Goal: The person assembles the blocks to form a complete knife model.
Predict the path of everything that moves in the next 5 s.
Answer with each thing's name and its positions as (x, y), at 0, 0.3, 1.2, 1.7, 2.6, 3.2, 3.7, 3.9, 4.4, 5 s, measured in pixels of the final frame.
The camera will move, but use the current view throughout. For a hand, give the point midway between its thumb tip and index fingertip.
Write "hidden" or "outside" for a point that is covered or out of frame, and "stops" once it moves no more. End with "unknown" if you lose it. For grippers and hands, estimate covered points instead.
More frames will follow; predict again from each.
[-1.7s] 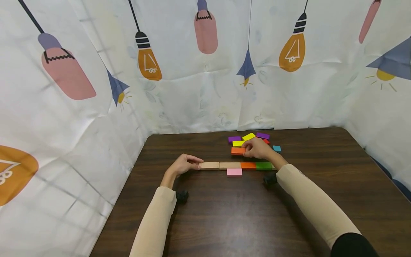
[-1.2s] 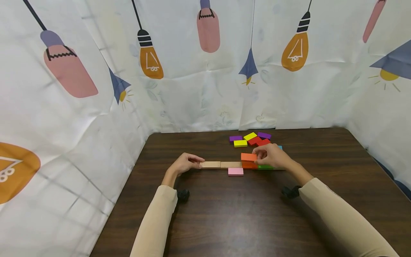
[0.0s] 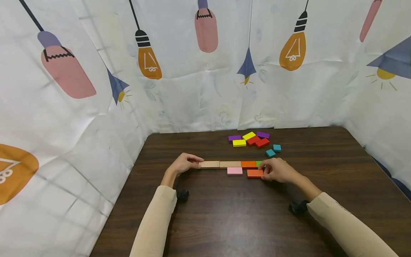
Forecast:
red block: (263, 143) (263, 143) (263, 143) (263, 143) (263, 143) (263, 143) (261, 143) (262, 144) (266, 143) (276, 170)
right hand: (255, 176) (254, 175) (249, 173) (249, 173) (259, 149) (262, 141) (260, 142) (260, 143) (265, 144) (276, 171)

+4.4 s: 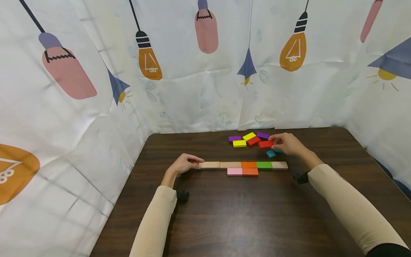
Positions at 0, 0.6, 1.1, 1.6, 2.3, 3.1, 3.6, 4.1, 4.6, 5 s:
red block: (266, 144) (275, 171) (273, 175) (272, 176) (269, 173) (267, 172) stops
right hand: (266, 145) (276, 172) (273, 176) (272, 177) (269, 174) unknown

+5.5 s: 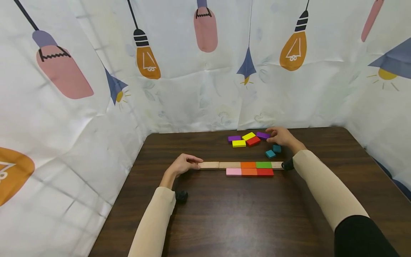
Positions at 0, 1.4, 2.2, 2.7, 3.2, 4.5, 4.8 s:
purple block: (263, 135) (266, 151) (245, 182) (242, 182) (238, 181) (234, 179) (234, 179)
right hand: (262, 136) (266, 154) (245, 184) (241, 185) (237, 183) (233, 182) (233, 181)

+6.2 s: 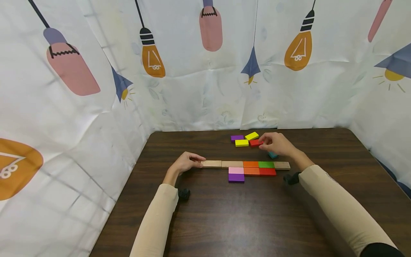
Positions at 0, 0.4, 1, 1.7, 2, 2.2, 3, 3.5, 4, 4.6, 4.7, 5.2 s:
red block: (256, 143) (256, 143) (257, 143) (258, 142) (262, 145) (265, 151) (262, 178) (260, 180) (258, 181) (254, 178) stops
right hand: (255, 146) (258, 140) (256, 141) (258, 143) (263, 147) (266, 154) (263, 181) (261, 183) (258, 183) (254, 181) stops

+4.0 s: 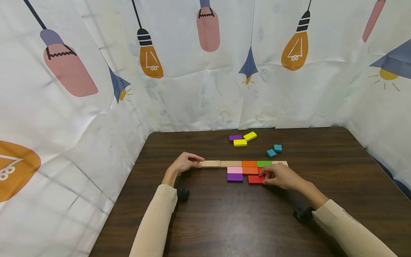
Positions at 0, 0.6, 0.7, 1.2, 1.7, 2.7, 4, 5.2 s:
yellow block: (240, 143) (240, 143) (240, 143) (240, 143) (240, 143) (240, 143) (244, 146) (266, 165)
right hand: (257, 182) (252, 180) (251, 180) (251, 180) (251, 180) (244, 145) (243, 147) (269, 167)

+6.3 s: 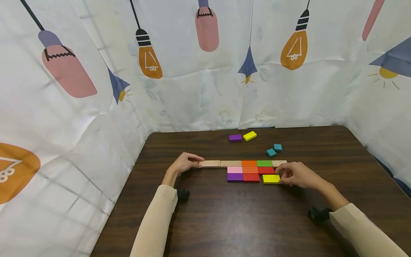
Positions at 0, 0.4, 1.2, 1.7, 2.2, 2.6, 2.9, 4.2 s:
yellow block: (250, 136) (250, 136) (250, 136) (250, 136) (250, 136) (250, 136) (250, 136) (255, 147)
right hand: (274, 180) (273, 180) (270, 180) (270, 180) (264, 158) (252, 139) (249, 136) (255, 149)

